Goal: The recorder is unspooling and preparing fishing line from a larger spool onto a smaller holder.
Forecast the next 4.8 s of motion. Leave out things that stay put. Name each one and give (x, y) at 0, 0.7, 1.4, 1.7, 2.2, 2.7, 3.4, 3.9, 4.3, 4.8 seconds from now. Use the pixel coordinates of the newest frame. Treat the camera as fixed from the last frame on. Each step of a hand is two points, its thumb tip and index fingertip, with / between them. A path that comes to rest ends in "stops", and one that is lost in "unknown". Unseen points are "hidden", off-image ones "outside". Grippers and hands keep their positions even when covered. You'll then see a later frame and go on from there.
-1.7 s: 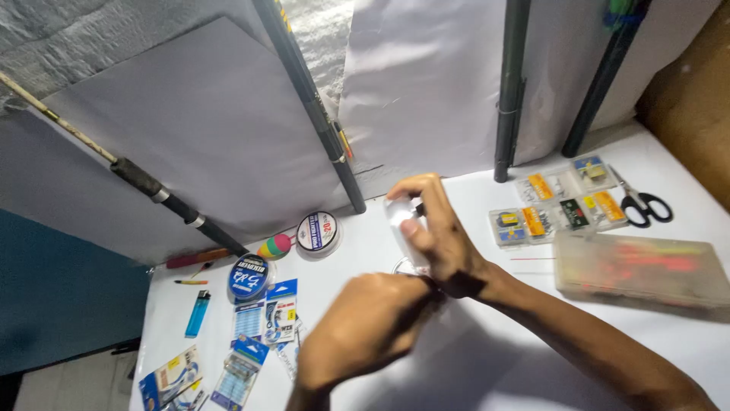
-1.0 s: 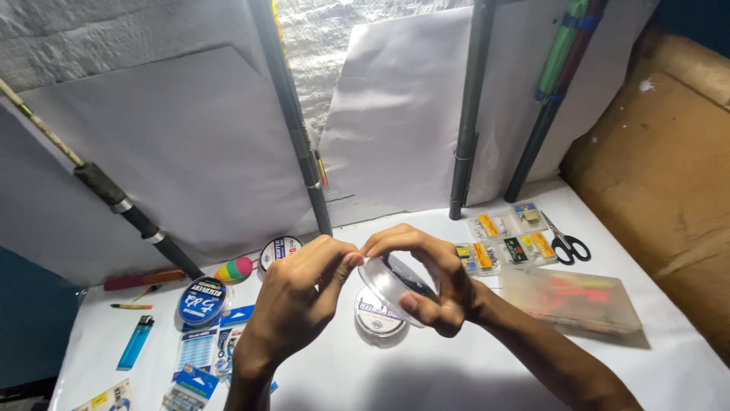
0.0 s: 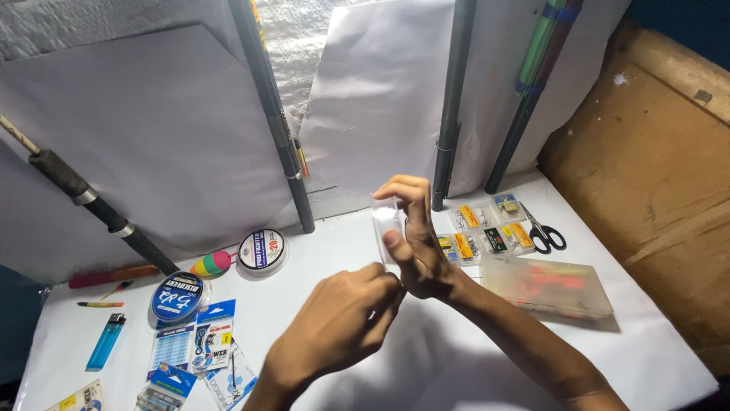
clear plastic fishing line spool: (388, 233) (382, 250) (401, 235) (396, 219) (376, 224) (364, 249) (400, 219) (364, 230) (371, 255) (389, 246)
left hand: (396, 301)/(388, 304) (344, 222)/(348, 231) (378, 255)/(374, 265) (402, 285)/(399, 287) (381, 270)/(378, 272) (332, 221)/(337, 243) (371, 259)/(372, 270) (374, 274)/(369, 278) (348, 257)/(338, 274) (337, 244)/(336, 259)
right hand: (388, 236)/(379, 194) (391, 255)/(361, 217) (432, 212)/(382, 193) (419, 208)/(395, 180) (376, 225)/(364, 200) (367, 248)/(346, 225) (430, 180)/(395, 181) (363, 226)/(352, 213) (354, 254)/(342, 235) (397, 217)/(357, 210)

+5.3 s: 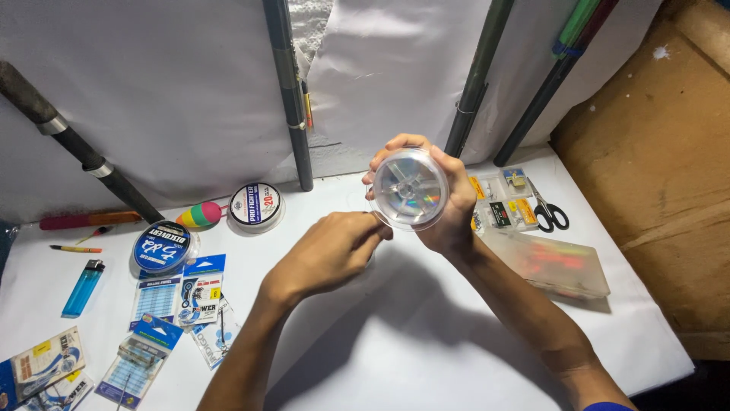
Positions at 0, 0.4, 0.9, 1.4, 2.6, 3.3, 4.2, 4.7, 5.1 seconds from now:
clear plastic fishing line spool: (409, 188) (402, 187) (373, 205) (389, 221) (387, 190) (388, 224) (393, 195) (373, 208) (382, 233)
left hand: (380, 240)/(375, 249) (411, 272)/(410, 276) (369, 234)/(368, 242) (330, 196)/(333, 206) (393, 247)/(383, 259) (341, 193)/(346, 211) (410, 280)/(405, 278) (374, 239)/(367, 250) (346, 214)/(343, 224)
right hand: (437, 149)/(392, 142) (433, 155)/(396, 142) (368, 206)/(352, 175) (401, 208)/(360, 182) (384, 188)/(374, 157) (404, 199)/(355, 183) (413, 178)/(385, 150) (375, 208)/(352, 184) (388, 232)/(352, 211)

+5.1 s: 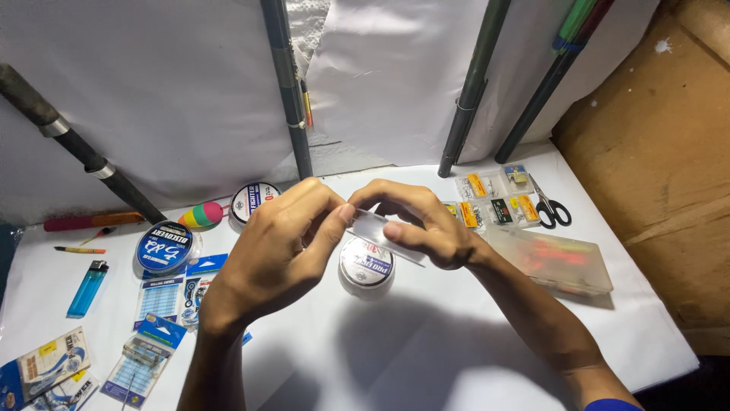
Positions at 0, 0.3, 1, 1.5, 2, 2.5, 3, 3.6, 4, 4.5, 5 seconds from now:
clear plastic fishing line spool: (382, 234) (406, 218) (407, 193) (389, 197) (379, 208) (391, 237) (431, 207) (414, 201) (381, 207) (370, 217) (368, 213)
left hand: (346, 215)/(343, 226) (350, 211)/(350, 217) (410, 273)/(408, 267) (401, 261)/(389, 265) (380, 230)/(372, 239) (361, 213)/(355, 222) (369, 212)/(366, 216) (384, 249)/(378, 249) (395, 289)/(390, 287) (366, 220)/(365, 238) (343, 194)/(338, 215)
right hand: (388, 233)/(352, 212) (430, 192)/(377, 180) (447, 164)/(397, 145) (395, 198)/(370, 167) (385, 209)/(359, 182) (396, 231)/(360, 214) (468, 169)/(400, 165) (454, 167)/(399, 156) (401, 184)/(368, 167) (364, 201)/(341, 192) (365, 207)/(343, 192)

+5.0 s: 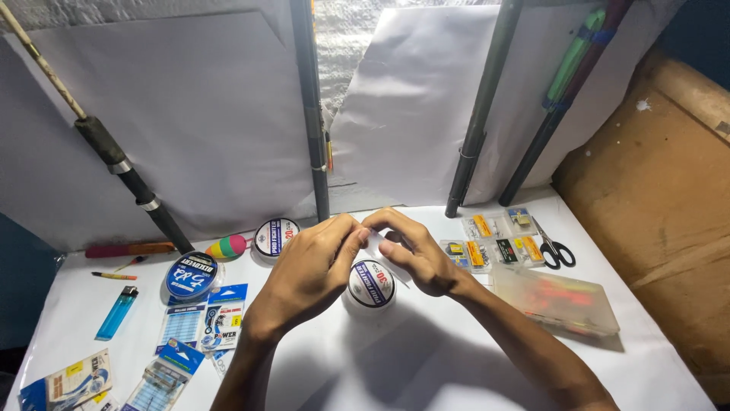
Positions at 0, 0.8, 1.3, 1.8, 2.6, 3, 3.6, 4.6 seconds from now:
clear plastic fishing line spool: (383, 251) (412, 231) (411, 226) (389, 228) (414, 237) (413, 228) (406, 215) (395, 243)
left hand: (362, 233)/(357, 252) (376, 245)/(368, 258) (391, 267)/(386, 282) (400, 274)/(398, 280) (368, 227)/(371, 239) (389, 266)/(384, 278) (403, 252)/(410, 268) (368, 217)/(370, 228)
right hand: (381, 245)/(360, 232) (438, 187)/(394, 190) (441, 189)/(401, 186) (395, 225)/(378, 206) (439, 204)/(394, 197) (443, 198)/(402, 186) (407, 201)/(402, 182) (388, 228)/(368, 209)

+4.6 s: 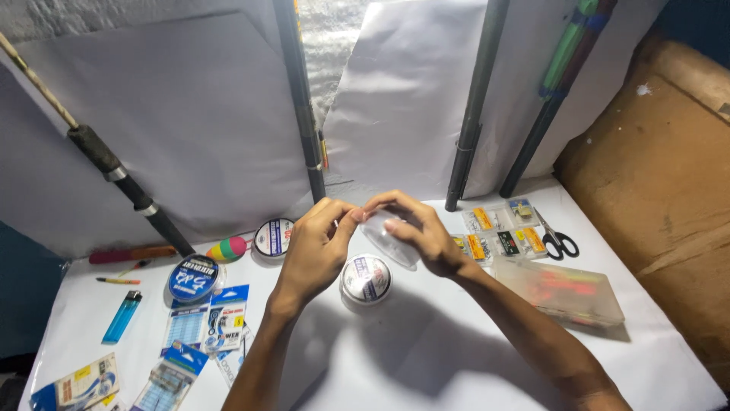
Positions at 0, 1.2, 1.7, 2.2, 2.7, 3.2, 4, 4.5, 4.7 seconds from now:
clear plastic fishing line spool: (390, 239) (397, 219) (385, 239) (382, 243) (387, 259) (423, 228) (411, 216) (385, 246) (382, 253)
left hand: (362, 214)/(364, 225) (401, 285)/(398, 300) (367, 232)/(375, 250) (346, 220)/(353, 237) (347, 218)/(353, 239) (367, 230)/(372, 236) (401, 269)/(412, 271) (359, 225)/(368, 233) (354, 220)/(361, 226)
right hand: (382, 224)/(362, 206) (393, 212)/(391, 184) (377, 228)/(366, 211) (374, 234)/(365, 212) (385, 248)/(358, 232) (448, 186)/(403, 188) (410, 212)/(410, 177) (386, 244)/(365, 214) (390, 248)/(362, 222)

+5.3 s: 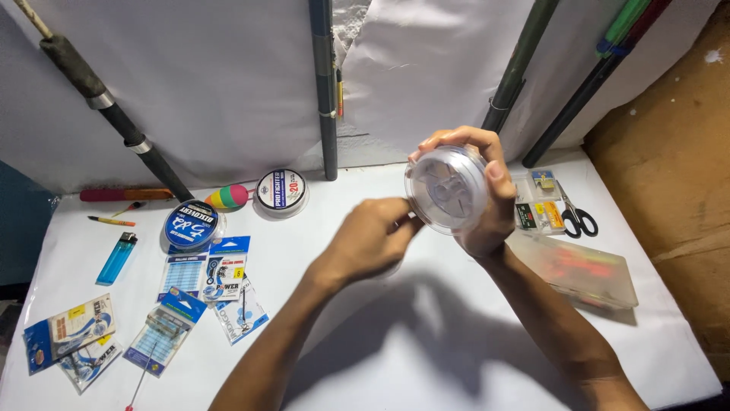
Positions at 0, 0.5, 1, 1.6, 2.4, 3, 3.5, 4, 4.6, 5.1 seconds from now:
clear plastic fishing line spool: (446, 190) (434, 186) (420, 215) (448, 211) (434, 211) (445, 227) (475, 193) (458, 178) (424, 209) (416, 229)
left hand: (417, 226)/(412, 228) (434, 242)/(441, 244) (383, 173)/(394, 183) (430, 231)/(428, 235) (420, 235)/(425, 234) (393, 187)/(393, 190) (422, 220)/(426, 219) (458, 254)/(450, 261) (406, 206)/(406, 207) (397, 190)/(401, 188)
right hand: (493, 164)/(447, 138) (449, 190)/(418, 145) (412, 236)/(399, 180) (470, 226)/(437, 175) (435, 254)/(423, 177) (461, 247)/(439, 195) (519, 175)/(478, 139) (495, 160)/(468, 125) (421, 229)/(407, 171) (428, 240)/(398, 191)

